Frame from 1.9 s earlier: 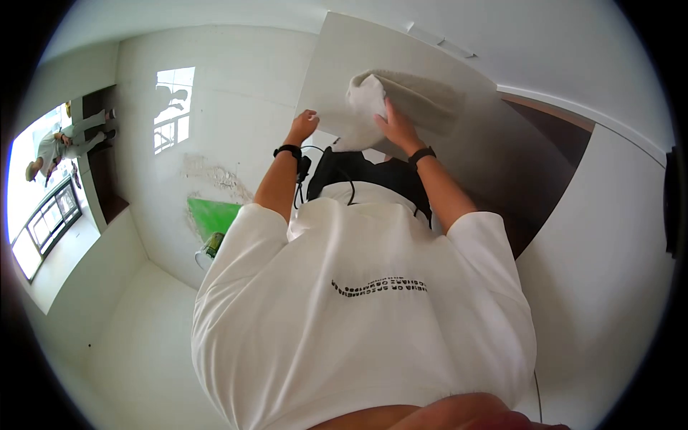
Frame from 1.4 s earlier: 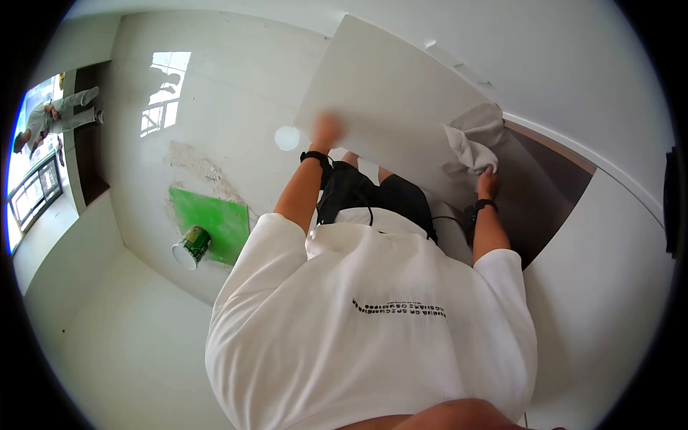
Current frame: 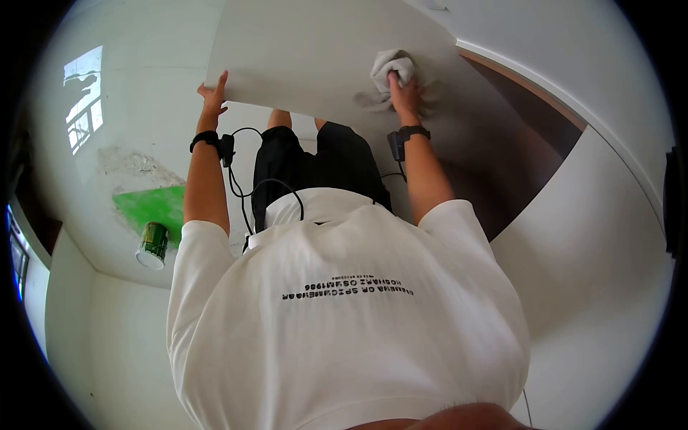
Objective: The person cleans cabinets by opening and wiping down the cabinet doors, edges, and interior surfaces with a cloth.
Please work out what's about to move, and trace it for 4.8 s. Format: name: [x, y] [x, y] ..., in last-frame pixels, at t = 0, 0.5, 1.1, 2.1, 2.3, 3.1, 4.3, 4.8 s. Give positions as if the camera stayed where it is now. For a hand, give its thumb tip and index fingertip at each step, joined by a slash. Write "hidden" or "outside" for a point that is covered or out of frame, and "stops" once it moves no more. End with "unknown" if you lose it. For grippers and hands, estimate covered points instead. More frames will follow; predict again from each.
light grey cleaning cloth: [391, 73] [305, 51] [449, 91] [281, 46] [219, 47] [266, 21] [403, 82] [466, 123]
left hand: [228, 72]/[205, 86] [209, 73]/[202, 86] [212, 104]/[227, 86] [201, 107]/[213, 100] [200, 107]/[213, 100] [203, 102]/[217, 93] [223, 90]/[215, 101] [217, 105]/[212, 104]
right hand: [390, 74]/[411, 76] [312, 66]/[319, 42] [452, 87]/[453, 92] [285, 55]/[284, 30] [225, 52]/[215, 29] [274, 25]/[277, 7] [393, 101]/[410, 80] [470, 118]/[476, 117]

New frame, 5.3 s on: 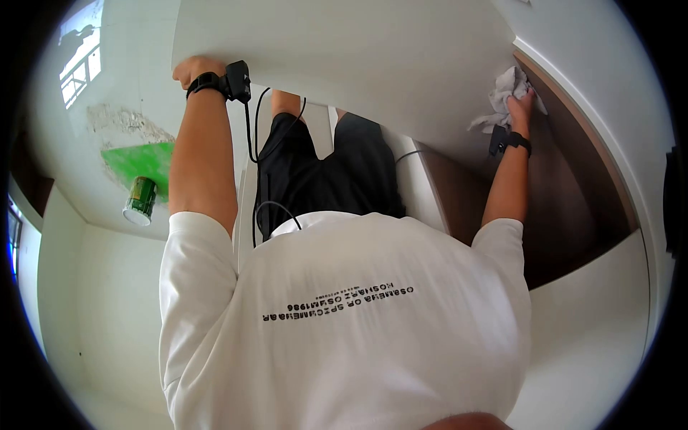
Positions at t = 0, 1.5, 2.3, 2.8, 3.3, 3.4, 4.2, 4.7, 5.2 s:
light grey cleaning cloth: [509, 94] [480, 102] [582, 161] [524, 74] [505, 69] [506, 81] [473, 113] [554, 195] [512, 122]
left hand: [212, 76]/[208, 74] [211, 66]/[202, 72] [207, 80]/[206, 79] [205, 78]/[203, 75] [183, 61]/[171, 64] [183, 57]/[173, 62] [203, 104]/[191, 99] [198, 91]/[189, 86] [200, 90]/[191, 86]
right hand: [508, 95]/[526, 86] [472, 106]/[501, 104] [594, 187]/[600, 181] [544, 82]/[552, 82] [501, 68]/[513, 67] [504, 81]/[514, 81] [476, 117]/[484, 114] [547, 176]/[559, 193] [523, 134]/[531, 144]

